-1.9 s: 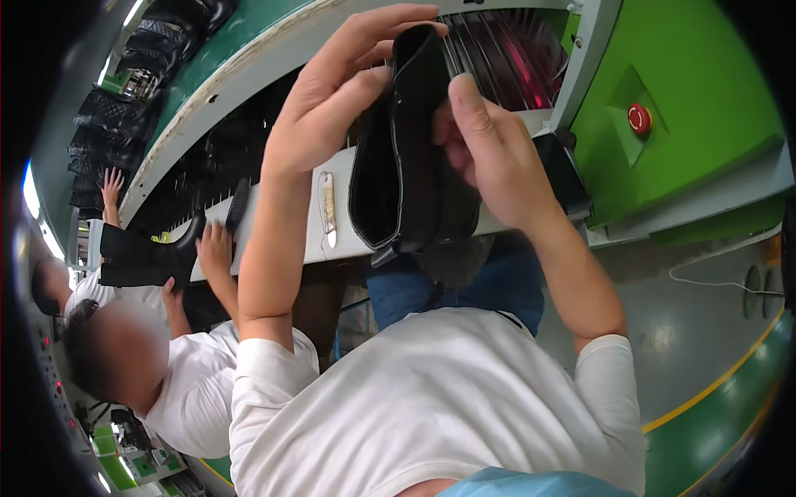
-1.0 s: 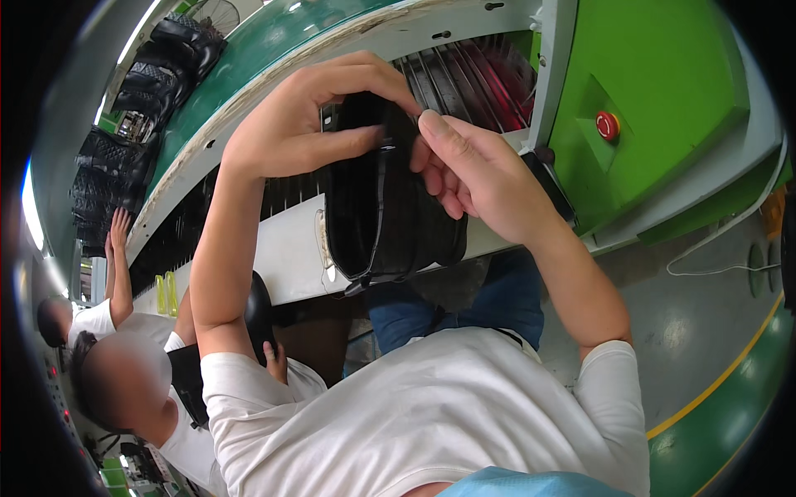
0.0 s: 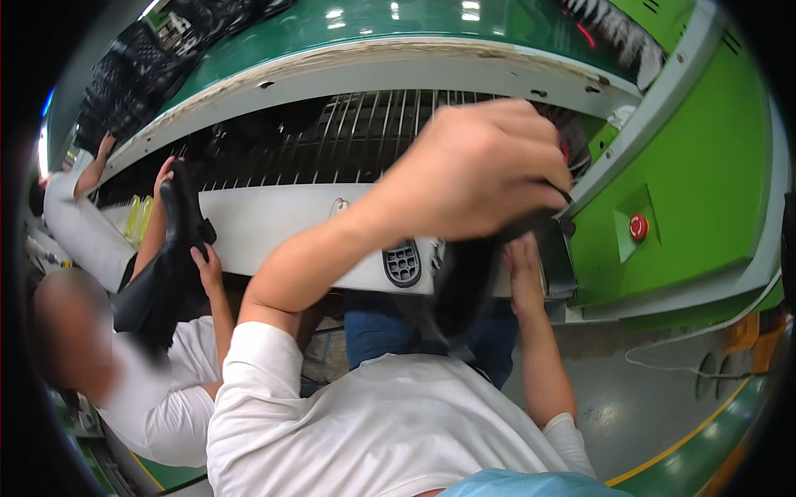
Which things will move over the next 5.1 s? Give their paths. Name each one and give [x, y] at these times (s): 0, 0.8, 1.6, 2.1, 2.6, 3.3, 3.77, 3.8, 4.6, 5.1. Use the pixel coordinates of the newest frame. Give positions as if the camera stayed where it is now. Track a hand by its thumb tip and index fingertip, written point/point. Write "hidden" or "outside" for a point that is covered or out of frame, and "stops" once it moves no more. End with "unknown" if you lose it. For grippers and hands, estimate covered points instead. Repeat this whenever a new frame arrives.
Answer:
tall black buckled boot: [473, 273] [525, 302] [457, 309] [459, 312] [459, 312] [456, 325] [474, 321] [476, 324] [504, 316] [467, 226]
black rubber boot sole: [400, 258] [405, 232] [430, 178] [439, 185] [442, 190] [430, 202] [403, 216] [403, 221] [452, 246] [451, 332]
left hand: [554, 204]/[561, 186] [410, 173]/[402, 165] [436, 205]/[444, 159] [451, 220]/[450, 169] [452, 226]/[452, 173] [446, 261]/[447, 193] [396, 274]/[386, 196] [392, 277]/[383, 199] [410, 290]/[412, 252] [394, 330]/[392, 285]
right hand: [515, 237]/[507, 230] [525, 233]/[490, 225] [479, 287]/[451, 248] [476, 291]/[454, 247] [476, 296]/[453, 253] [473, 297]/[451, 252] [486, 276]/[503, 249] [494, 276]/[504, 250] [516, 268]/[504, 252] [492, 268]/[502, 275]

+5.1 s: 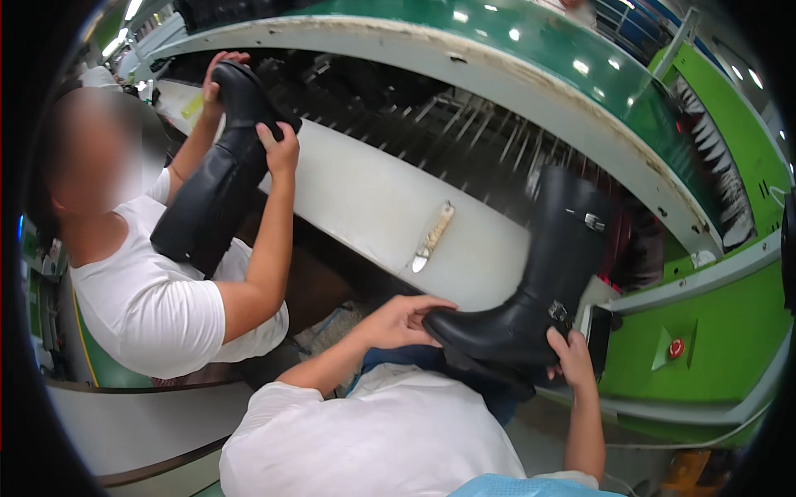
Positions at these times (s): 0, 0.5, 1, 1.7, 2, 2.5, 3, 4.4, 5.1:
tall black buckled boot: [547, 286] [519, 263] [524, 273] [526, 271] [527, 274] [541, 274] [555, 271] [549, 278] [578, 275]
black rubber boot sole: [485, 372] [509, 324] [498, 326] [502, 333] [500, 332] [523, 323] [536, 349] [592, 307] [615, 321]
left hand: [439, 348]/[456, 305] [467, 332]/[464, 297] [489, 340]/[501, 294] [495, 346]/[501, 305] [479, 349]/[495, 302] [508, 331]/[519, 293] [504, 347]/[519, 307] [529, 303]/[557, 253] [552, 305]/[596, 260]
right hand: [546, 331]/[546, 340] [521, 329]/[535, 303] [508, 333]/[511, 317] [508, 343]/[511, 290] [501, 340]/[512, 291] [527, 334]/[544, 310] [560, 284]/[574, 256] [615, 314]/[592, 273] [585, 329]/[634, 293]

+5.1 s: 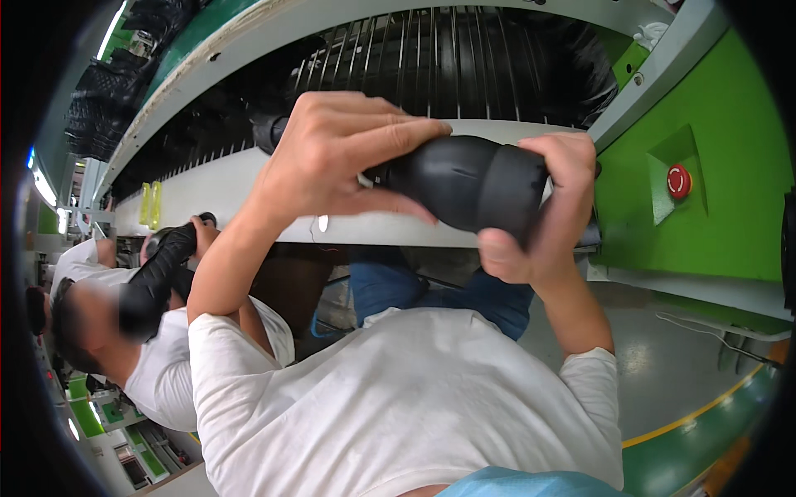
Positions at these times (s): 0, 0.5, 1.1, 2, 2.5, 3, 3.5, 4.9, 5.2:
tall black buckled boot: [404, 168] [415, 185] [410, 199] [450, 222] [396, 182] [438, 204] [428, 188] [442, 164] [481, 148]
black rubber boot sole: [516, 193] [500, 244] [460, 254] [499, 243] [494, 252] [509, 239] [423, 244] [466, 271] [465, 293]
left hand: [416, 213]/[438, 126] [421, 274]/[412, 199] [426, 264]/[409, 205] [462, 249]/[478, 191] [466, 263]/[482, 206] [463, 263]/[447, 182] [384, 262]/[370, 210] [438, 270]/[430, 245] [415, 282]/[392, 246]
right hand: [453, 230]/[518, 140] [406, 267]/[400, 229] [478, 258]/[475, 224] [487, 251]/[490, 218] [491, 261]/[501, 219] [469, 259]/[542, 142] [462, 248]/[451, 222] [454, 196]/[460, 166] [478, 230]/[494, 194]

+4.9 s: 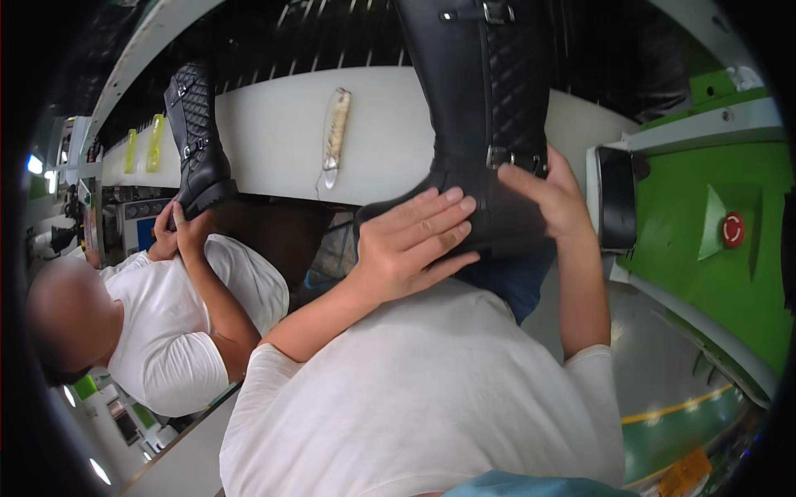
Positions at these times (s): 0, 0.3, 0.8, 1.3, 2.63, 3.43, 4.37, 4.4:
tall black buckled boot: [491, 130] [556, 125] [147, 90] hidden hidden hidden hidden hidden
black rubber boot sole: [491, 252] [489, 280] [388, 88] hidden hidden hidden hidden hidden
black rubber boot sole: hidden hidden hidden hidden [440, 159] [439, 145] [448, 127] [450, 126]
left hand: [464, 253]/[462, 226] [442, 273]/[421, 231] [273, 100]/[256, 40] unknown
right hand: [498, 170]/[503, 130] [525, 221]/[546, 177] [349, 197]/[236, 96] [456, 196]/[464, 149] [480, 72]/[453, 22] [409, 102]/[385, 38] [358, 144]/[333, 91] [358, 145]/[333, 91]

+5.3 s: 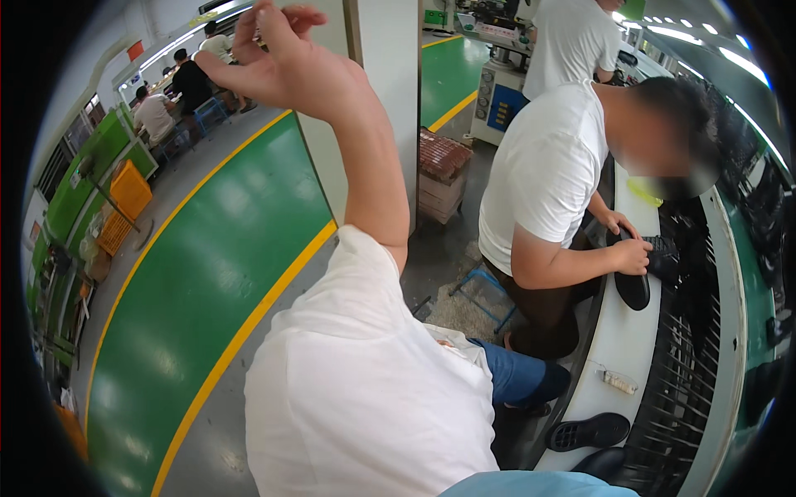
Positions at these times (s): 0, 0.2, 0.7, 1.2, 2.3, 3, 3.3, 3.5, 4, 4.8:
tall black buckled boot: [603, 465] outside outside outside outside outside outside outside [530, 492] [537, 479]
left hand: [267, 11]/[232, 16] [306, 2]/[260, 4] [529, 40]/[509, 26] [667, 127]/[651, 90] outside outside outside outside outside [651, 496]/outside
right hand: [619, 461]/[645, 458] outside outside outside outside outside outside outside outside [598, 493]/[603, 494]

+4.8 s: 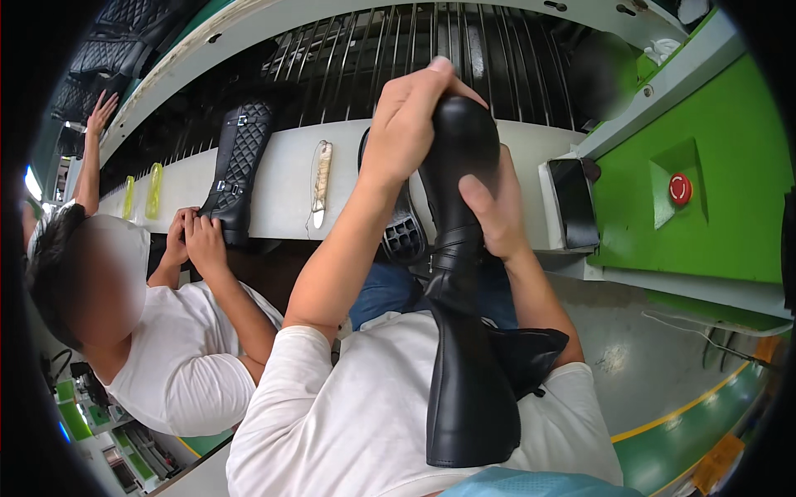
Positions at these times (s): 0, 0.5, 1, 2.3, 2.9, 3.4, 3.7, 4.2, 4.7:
tall black buckled boot: [463, 280] [530, 268] [500, 274] [456, 278] [452, 277] [446, 308] [443, 310] [473, 316] [514, 293]
black rubber boot sole: [398, 217] [391, 196] [403, 168] [419, 112] [418, 125] [401, 145] [375, 164] [437, 214] [438, 210]
left hand: [454, 75]/[479, 107] [400, 122]/[381, 99] [394, 103]/[388, 87] [427, 162]/[414, 96] [425, 171]/[414, 101] [431, 237]/[407, 132] [362, 248]/[333, 153] [383, 295]/[371, 212] [402, 276]/[392, 216]
right hand: [463, 180]/[467, 139] [523, 158]/[462, 173] [541, 200]/[443, 203] [494, 224]/[428, 222] [492, 234]/[429, 231] [476, 265]/[429, 219] [474, 247]/[481, 209] [505, 243]/[498, 231] [519, 229]/[501, 199]

